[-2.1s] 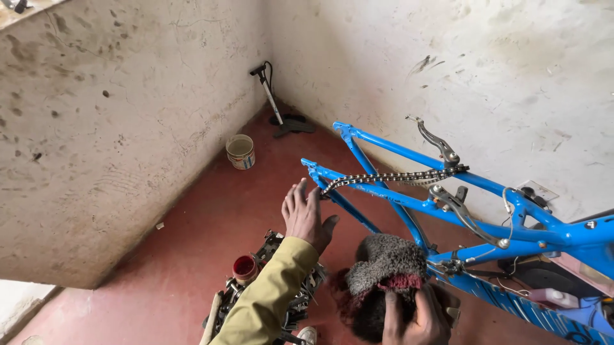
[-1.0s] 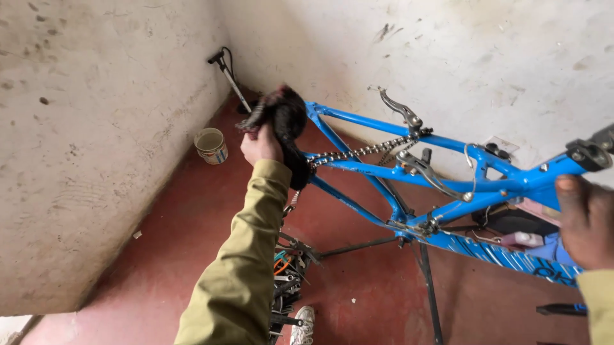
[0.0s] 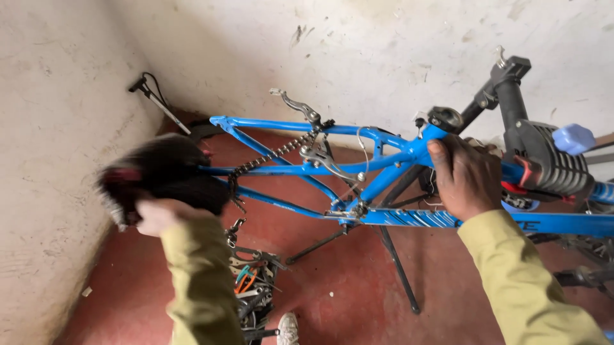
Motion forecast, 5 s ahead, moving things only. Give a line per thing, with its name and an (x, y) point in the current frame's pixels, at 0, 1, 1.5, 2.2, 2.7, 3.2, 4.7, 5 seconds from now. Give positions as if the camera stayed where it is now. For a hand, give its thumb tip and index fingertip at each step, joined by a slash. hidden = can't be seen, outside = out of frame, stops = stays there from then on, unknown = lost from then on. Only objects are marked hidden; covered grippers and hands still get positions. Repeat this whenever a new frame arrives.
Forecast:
dark grey and maroon knitted rag: (165, 177) (325, 183) (360, 296) (363, 243) (369, 238) (406, 248) (444, 237) (430, 233)
left hand: (142, 176)/(132, 172) (329, 209)/(336, 189) (338, 271)/(349, 273) (351, 228)/(335, 235) (347, 235)/(326, 231) (390, 245)/(389, 243) (341, 226)/(345, 232) (384, 230)/(380, 227)
right hand: (431, 144)/(437, 149) (427, 146)/(438, 151) (419, 237)/(423, 232) (406, 303)/(400, 308) (416, 256)/(410, 263) (411, 258)/(409, 220) (429, 212)/(437, 191) (439, 214)/(426, 194)

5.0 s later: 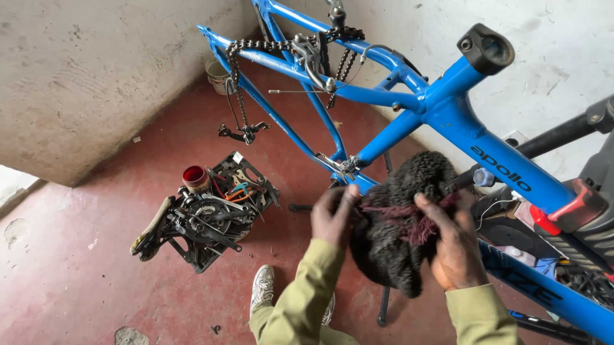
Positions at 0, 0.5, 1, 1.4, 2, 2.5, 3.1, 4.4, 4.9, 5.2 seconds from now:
dark grey and maroon knitted rag: (401, 222) (343, 213) (322, 185) (317, 171) (315, 175) (326, 186) (309, 167) (324, 188) (358, 217) (364, 234)
blue bicycle frame: (441, 105) (441, 105) (438, 103) (445, 106) (444, 111) (449, 112) (443, 104) (434, 127) (511, 178) (533, 190)
left hand: (354, 194)/(357, 193) (317, 186)/(317, 184) (304, 153)/(296, 160) (315, 169)/(309, 152) (322, 178)/(319, 155) (328, 188)/(329, 164) (314, 173)/(314, 160) (333, 189)/(331, 171) (362, 228)/(357, 209) (373, 238)/(364, 221)
right hand: (417, 200)/(422, 176) (395, 219)/(397, 208) (392, 224)/(408, 199) (379, 226)/(404, 200) (378, 225)/(400, 198) (368, 214)/(399, 200) (373, 213)/(399, 196) (456, 304)/(501, 326) outside outside

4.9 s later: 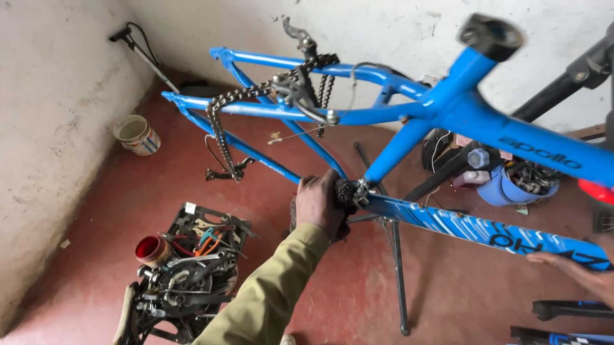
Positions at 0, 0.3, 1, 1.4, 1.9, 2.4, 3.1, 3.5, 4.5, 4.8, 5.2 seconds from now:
dark grey and maroon knitted rag: (338, 199) (349, 210) (369, 231) outside outside outside outside outside (612, 263) (461, 294) (354, 326)
blue bicycle frame: (446, 107) (469, 106) (450, 116) (477, 122) (478, 117) (469, 113) (481, 117) (496, 121) stops
left hand: (346, 208)/(334, 191) (361, 212)/(345, 199) (390, 254)/(388, 224) outside outside outside outside outside outside (480, 310)/(450, 280) (352, 340)/(352, 289)
right hand: (613, 256)/(542, 261) (613, 232)/(555, 251) outside outside outside outside outside outside outside outside (366, 326)/(367, 291)

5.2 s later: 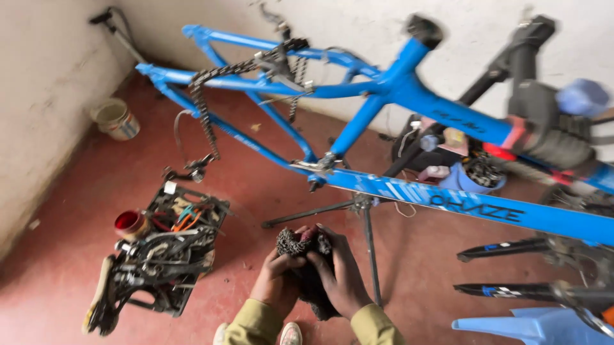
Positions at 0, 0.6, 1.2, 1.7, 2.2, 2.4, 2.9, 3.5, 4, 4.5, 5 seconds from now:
dark grey and maroon knitted rag: (309, 264) (187, 264) (175, 219) (167, 226) stops
black crank arm: hidden (180, 275) (180, 275) (172, 269) (147, 280) (149, 287) (166, 307) (150, 301) (149, 306) (145, 308) (133, 310)
left hand: (303, 263)/(307, 231) (174, 306)/(180, 305) (138, 312)/(145, 312) (139, 299)/(144, 299) (136, 285)/(140, 278) (139, 289)/(142, 285) (148, 315)/(151, 314) (160, 309)/(158, 302) (165, 312)/(163, 304) (156, 313)/(157, 309) (137, 299)/(144, 299)
right hand: (315, 252)/(318, 231) (209, 248)/(214, 241) (189, 235)/(182, 227) (174, 273)/(194, 271) (162, 289)/(172, 286) (166, 292)/(173, 299) (198, 302)/(197, 300) (175, 304)/(178, 304) (174, 306)/(178, 310) (194, 281)/(197, 282) (180, 266)/(182, 265)

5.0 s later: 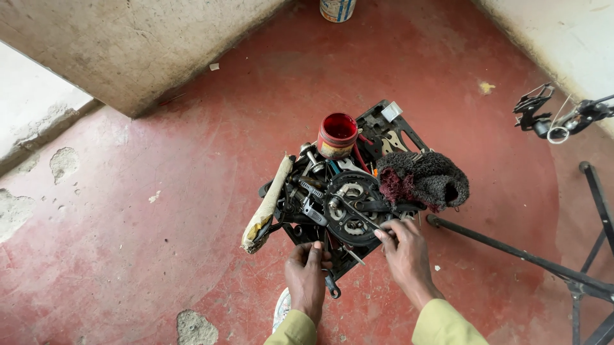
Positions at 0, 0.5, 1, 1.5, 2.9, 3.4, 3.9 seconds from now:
thin metal socket wrench: (361, 215) (337, 261) (335, 258) (326, 252) hidden hidden hidden
black chainring crankset: (356, 208) (356, 208) (356, 208) (356, 208) (355, 210) (351, 223) (349, 243)
left hand: (316, 243)/(322, 249) (311, 245)/(319, 238) (314, 244)/(309, 237) (297, 247)/(296, 245) (346, 231)/(351, 231) (343, 248)/(345, 243) (333, 270)/(337, 268)
right hand: (378, 233)/(379, 232) (360, 276)/(359, 275) (358, 269)/(354, 265) (368, 258)/(365, 249) (363, 214)/(359, 200) (342, 229)/(337, 220) (364, 228)/(362, 224)

